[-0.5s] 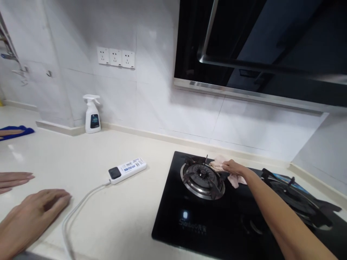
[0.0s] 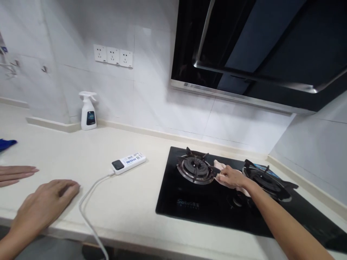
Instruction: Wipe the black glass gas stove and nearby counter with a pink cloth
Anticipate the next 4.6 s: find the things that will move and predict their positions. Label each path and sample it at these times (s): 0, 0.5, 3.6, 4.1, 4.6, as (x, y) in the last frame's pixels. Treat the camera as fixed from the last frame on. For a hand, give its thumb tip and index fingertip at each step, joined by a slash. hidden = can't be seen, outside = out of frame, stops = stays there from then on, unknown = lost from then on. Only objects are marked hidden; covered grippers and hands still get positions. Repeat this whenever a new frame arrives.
pink cloth: (225, 176) (219, 185) (247, 182) (291, 215) (275, 241)
right hand: (217, 177)/(221, 180) (214, 192)/(212, 192) (248, 189)/(248, 184) (267, 198)/(272, 204) (255, 225)/(256, 229)

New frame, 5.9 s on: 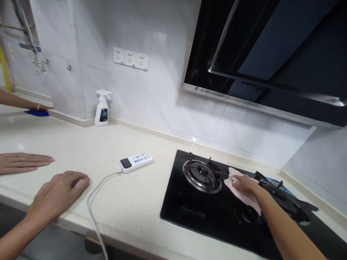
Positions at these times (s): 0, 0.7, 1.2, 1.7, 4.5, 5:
pink cloth: (240, 190) (228, 198) (227, 200) (218, 211) (272, 217) (314, 240)
right hand: (235, 185)/(231, 179) (226, 200)/(224, 194) (220, 204)/(220, 199) (201, 198)/(204, 200) (256, 207)/(263, 214) (284, 229)/(283, 226)

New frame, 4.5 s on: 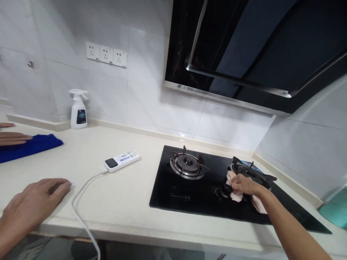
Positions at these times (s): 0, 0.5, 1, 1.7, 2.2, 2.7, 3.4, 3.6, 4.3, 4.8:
pink cloth: (240, 189) (268, 199) (268, 210) (135, 205) (222, 212) (262, 216) (110, 249) outside (149, 207) (154, 169)
left hand: (69, 184)/(67, 185) (69, 184)/(67, 185) (73, 184)/(70, 185) (70, 184)/(70, 185) (70, 184)/(69, 185) (70, 184)/(70, 187) (67, 187)/(69, 187) (67, 187)/(70, 187) (67, 188)/(70, 188) (84, 178)/(84, 170)
right hand: (231, 185)/(236, 189) (251, 198)/(251, 196) (257, 208)/(253, 203) (120, 226)/(124, 217) (222, 222)/(220, 220) (249, 225)/(246, 226) outside/(108, 258) (135, 248)/(127, 258) (143, 210)/(147, 187) (149, 165)/(151, 156)

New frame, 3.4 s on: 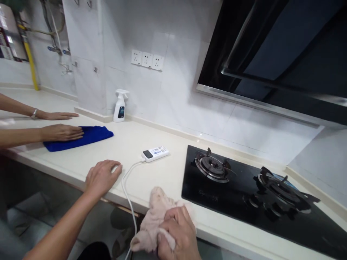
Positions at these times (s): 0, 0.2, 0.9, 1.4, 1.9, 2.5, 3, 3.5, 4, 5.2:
pink cloth: (158, 220) (163, 235) (181, 196) (180, 164) (179, 155) (178, 147) (167, 185) (177, 164) (164, 145) (179, 155)
white power bank with cable: (156, 153) (156, 153) (156, 153) (156, 153) (156, 153) (148, 150) (143, 149) (142, 150) (140, 134) (152, 152)
left hand: (120, 166)/(119, 167) (120, 166)/(119, 167) (120, 167)/(120, 168) (131, 161)/(129, 155) (159, 158)/(155, 151) (149, 155)/(151, 142) (147, 152)/(146, 141) (145, 155)/(147, 143) (144, 140)/(142, 128) (152, 158)/(156, 146)
right hand: (157, 231)/(156, 226) (180, 224)/(172, 231) (176, 198)/(179, 178) (177, 160)/(178, 152) (176, 151)/(178, 143) (174, 144)/(177, 138) (170, 200)/(165, 183) (176, 161)/(176, 153) (157, 141)/(159, 138) (175, 150)/(178, 145)

